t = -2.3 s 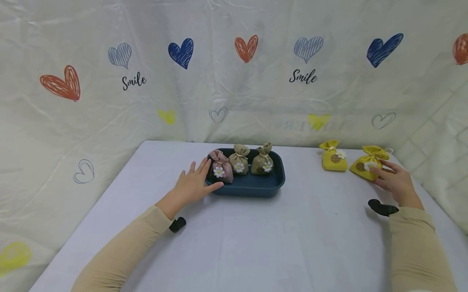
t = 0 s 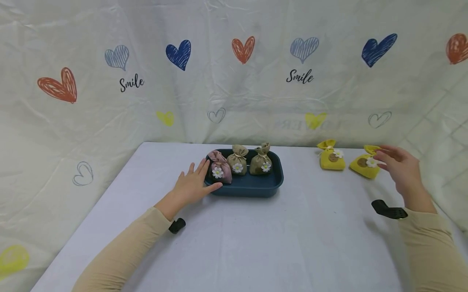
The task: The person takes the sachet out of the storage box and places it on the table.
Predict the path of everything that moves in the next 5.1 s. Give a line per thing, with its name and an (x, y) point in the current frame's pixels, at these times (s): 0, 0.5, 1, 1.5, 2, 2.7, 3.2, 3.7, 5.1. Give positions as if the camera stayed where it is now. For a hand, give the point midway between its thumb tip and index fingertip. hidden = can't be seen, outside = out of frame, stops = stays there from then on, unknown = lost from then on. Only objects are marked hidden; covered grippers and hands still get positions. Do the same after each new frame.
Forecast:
right hand: (382, 149) (373, 144) (357, 144) (340, 147) (320, 147) (289, 156) (275, 157) (255, 164) (235, 165)

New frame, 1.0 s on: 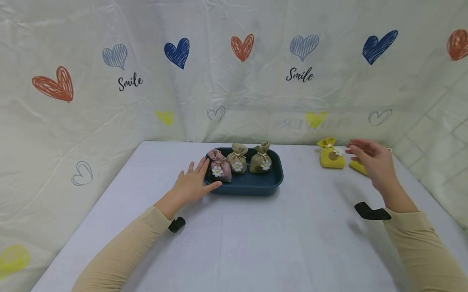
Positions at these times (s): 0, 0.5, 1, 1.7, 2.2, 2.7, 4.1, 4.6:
right hand: (357, 143) (340, 145) (320, 146) (288, 155) (275, 156) (255, 163) (235, 164) (231, 167)

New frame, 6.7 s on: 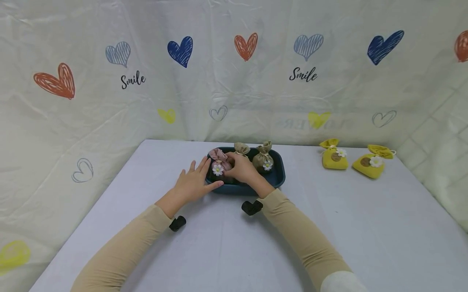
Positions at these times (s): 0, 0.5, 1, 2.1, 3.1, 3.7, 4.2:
pink sachet: (220, 165) (223, 164) (228, 162) (238, 161) (250, 162) (261, 158) (273, 156)
right hand: (230, 164) (233, 163) (238, 160) (250, 159) (264, 158) (276, 156) (288, 154)

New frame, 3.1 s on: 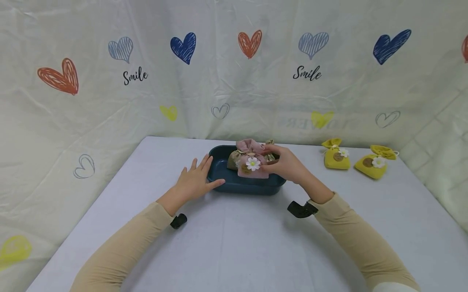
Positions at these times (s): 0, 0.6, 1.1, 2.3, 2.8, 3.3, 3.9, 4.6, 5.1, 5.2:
pink sachet: (252, 161) (264, 157) (275, 155) (301, 156) (315, 156) (325, 159) (332, 166) (339, 170) (339, 176) (340, 177)
right hand: (266, 157) (279, 156) (290, 154) (318, 155) (332, 156) (343, 159) (348, 166) (356, 172) (355, 177) (356, 178)

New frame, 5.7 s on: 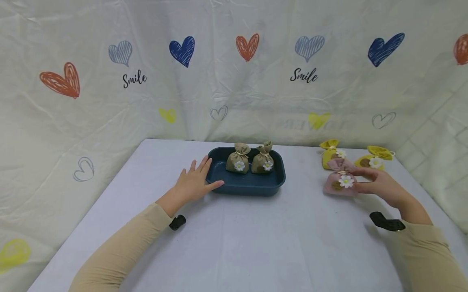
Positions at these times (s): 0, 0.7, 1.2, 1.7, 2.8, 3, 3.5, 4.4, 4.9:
right hand: (356, 180) (357, 181) (356, 182) (358, 183) (371, 182) (373, 180) (369, 174) (345, 164) (329, 160)

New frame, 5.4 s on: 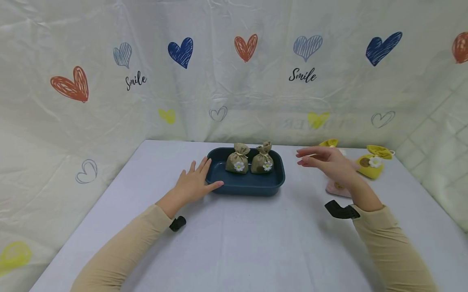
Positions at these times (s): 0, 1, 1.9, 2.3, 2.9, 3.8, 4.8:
right hand: (306, 158) (269, 161) (252, 160) (252, 160) (250, 161) (246, 157) (246, 158)

